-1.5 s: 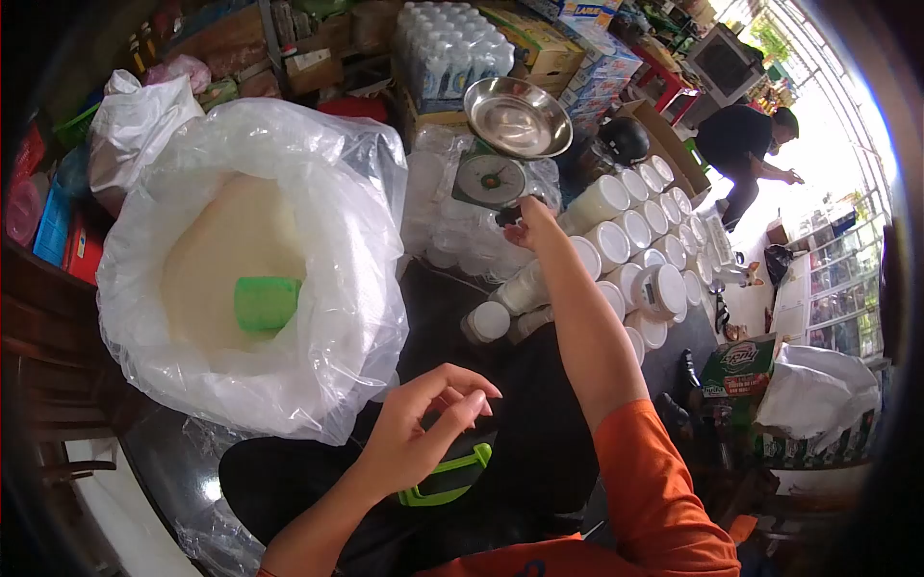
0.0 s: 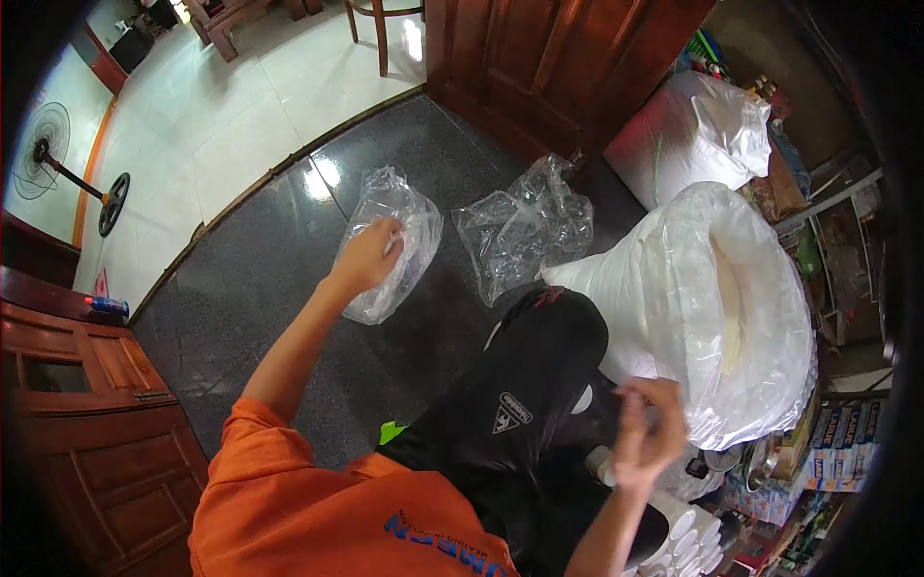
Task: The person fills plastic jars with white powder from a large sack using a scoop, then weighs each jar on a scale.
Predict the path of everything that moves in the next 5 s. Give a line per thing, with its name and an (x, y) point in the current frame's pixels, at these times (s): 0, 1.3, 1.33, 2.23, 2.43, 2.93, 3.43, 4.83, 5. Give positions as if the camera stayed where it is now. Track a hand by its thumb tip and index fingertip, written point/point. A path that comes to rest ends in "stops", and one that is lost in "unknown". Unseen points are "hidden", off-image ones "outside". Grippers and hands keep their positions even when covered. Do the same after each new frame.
clear plastic jar: hidden hidden hidden hidden (423, 225) (662, 474) (670, 556) (708, 501) (707, 502)
white jar lid: hidden hidden hidden hidden (439, 229) (679, 487) (674, 568) (658, 553) (654, 550)
clear plastic bag of empty jars: (390, 248) (399, 238) (397, 238) (385, 197) (445, 267) stops
left hand: (396, 239)/(394, 229) (408, 249)/(405, 228) (410, 249)/(406, 229) (394, 240)/(410, 199) (435, 263)/(437, 193) (630, 514)/(710, 411) (635, 573)/(711, 533) (685, 526)/(736, 467) (683, 527)/(735, 467)
right hand: (628, 396)/(631, 385) (455, 322)/(461, 293) (455, 321)/(462, 292) (478, 336)/(485, 314) (545, 399)/(559, 380) (614, 540)/(712, 488) outside/(702, 556) (648, 544)/(663, 567) (643, 542)/(658, 565)

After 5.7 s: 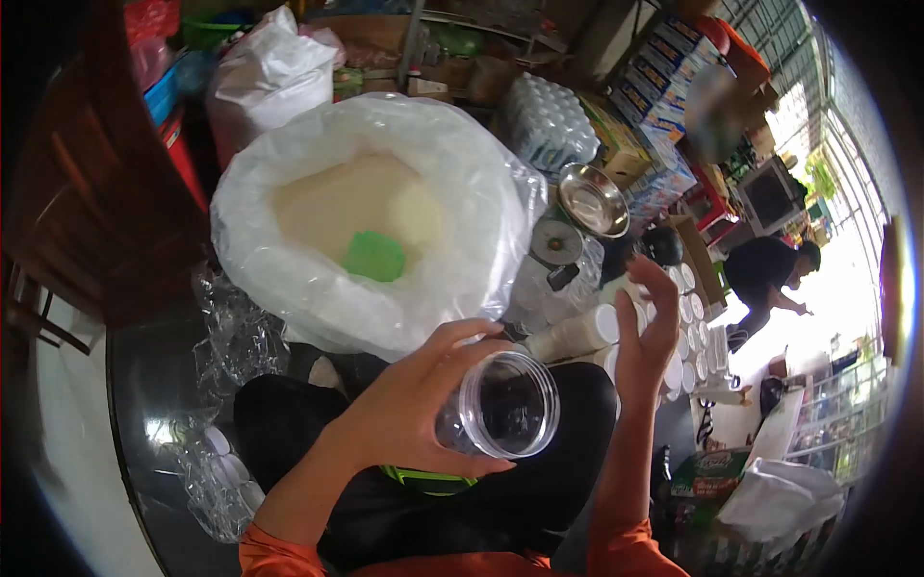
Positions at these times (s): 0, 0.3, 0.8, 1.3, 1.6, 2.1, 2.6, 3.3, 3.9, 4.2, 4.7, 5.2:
clear plastic jar: (494, 407) (468, 408) (388, 378) (340, 351) (289, 330) (246, 168) (323, 176) (285, 170) (223, 170) (224, 182) (252, 177) (253, 175)
green plastic scoop cup: (374, 257) (371, 254) (366, 227) (349, 218) (356, 211) (392, 173) (404, 141) (319, 87) (346, 113) (376, 154) (372, 232) (361, 217)
left hand: (499, 463)/(506, 343) (475, 458)/(478, 346) (398, 452)/(396, 302) (345, 421)/(354, 277) (230, 343)/(293, 246) (293, 194)/(199, 122) (347, 214)/(295, 133) (337, 182)/(242, 135) (276, 189)/(180, 152) (263, 201)/(174, 158) (295, 203)/(208, 143) (295, 197)/(207, 144)
right hand: (616, 298)/(637, 266) (362, 230)/(380, 220) (362, 212)/(376, 218) (356, 236)/(358, 236) (359, 219)/(370, 232) (417, 166)/(423, 193) (431, 133)/(439, 164) (353, 149)/(325, 128) (359, 131)/(387, 136) (373, 184)/(374, 183) (368, 251)/(376, 253) (378, 213)/(381, 233)

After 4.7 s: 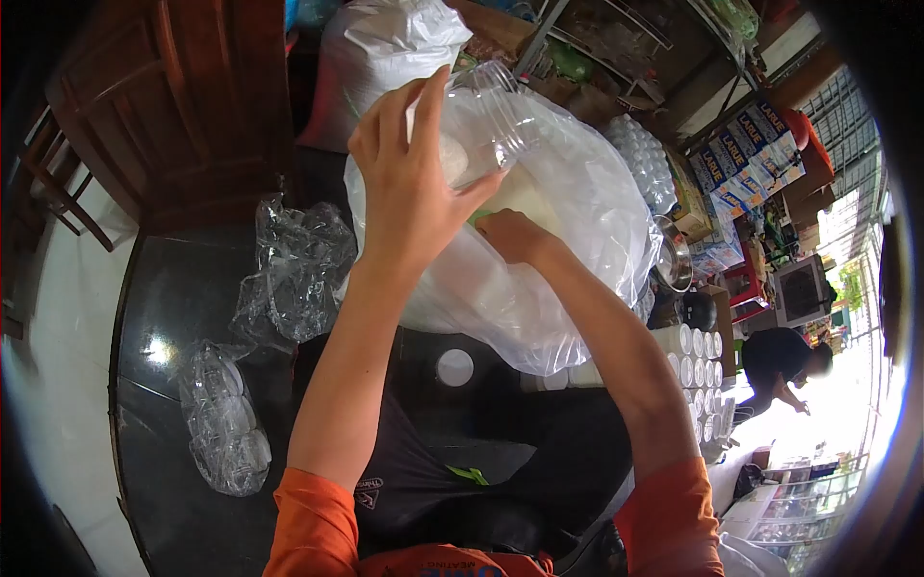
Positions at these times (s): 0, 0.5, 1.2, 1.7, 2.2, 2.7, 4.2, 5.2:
clear plastic jar: (474, 130) (464, 127) (504, 152) (483, 144) (468, 131) (475, 132) (483, 144) (459, 130)
green plastic scoop cup: (481, 221) (492, 204) (558, 126) (536, 69) (509, 176) (479, 239) (536, 94) (554, 186)
left hand: (494, 172)/(451, 74) (490, 167)/(445, 73) (524, 193)/(493, 105) (523, 178)/(447, 104) (502, 167)/(435, 86) (507, 170)/(449, 86) (518, 183)/(446, 101) (508, 165)/(414, 103)
right hand: (482, 238)/(487, 241) (529, 209)/(523, 227) (609, 145)/(605, 157) (585, 139)/(579, 117) (521, 204)/(519, 197) (492, 237)/(494, 245) (579, 123)/(585, 111) (590, 185)/(590, 191)

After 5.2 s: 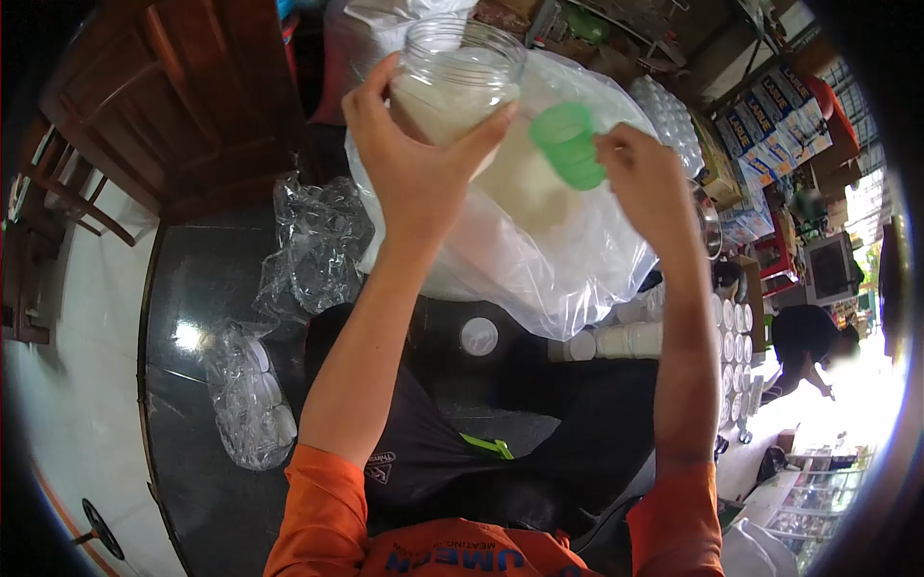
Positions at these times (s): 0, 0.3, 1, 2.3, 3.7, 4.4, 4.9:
clear plastic jar: (455, 87) (495, 102) (740, 211) (707, 214) stops
green plastic scoop cup: (569, 144) (510, 195) (510, 195) (510, 195) (499, 212) (469, 182) (508, 124)
left hand: (507, 118)/(400, 63) (535, 139)/(441, 65) (698, 347)/(722, 278) (570, 277)/(563, 262) (541, 301)/(526, 286) (543, 289)/(531, 274) (547, 277)/(547, 256)
right hand: (603, 139)/(604, 146) (583, 134)/(592, 105) (744, 206)/(776, 191) (719, 169)/(727, 142) (517, 208)/(531, 209) (482, 181)/(486, 184) (549, 130)/(546, 151)

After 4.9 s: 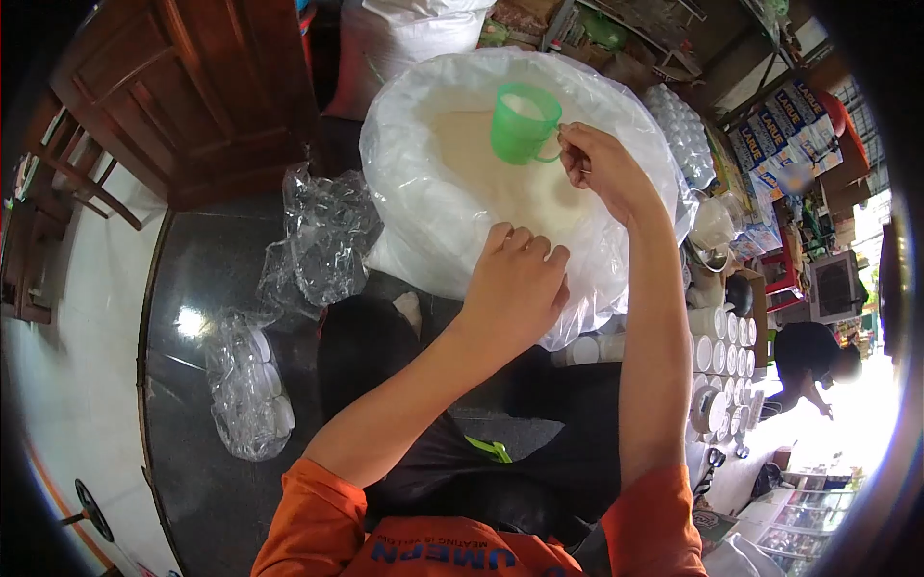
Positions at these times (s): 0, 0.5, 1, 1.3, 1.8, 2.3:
green plastic scoop cup: (523, 124) (654, 136) (772, 240) (760, 238) (755, 226) (757, 224)
left hand: (555, 280)/(556, 259) (585, 265)/(578, 243) (623, 260)/(629, 233) (616, 245)/(622, 224) (605, 233)/(615, 209) (604, 232)/(616, 208)
right hand: (563, 133)/(560, 153) (716, 159)/(708, 185) (794, 244)/(789, 256) (777, 239)/(773, 240) (766, 217)/(769, 222) (766, 215)/(771, 218)

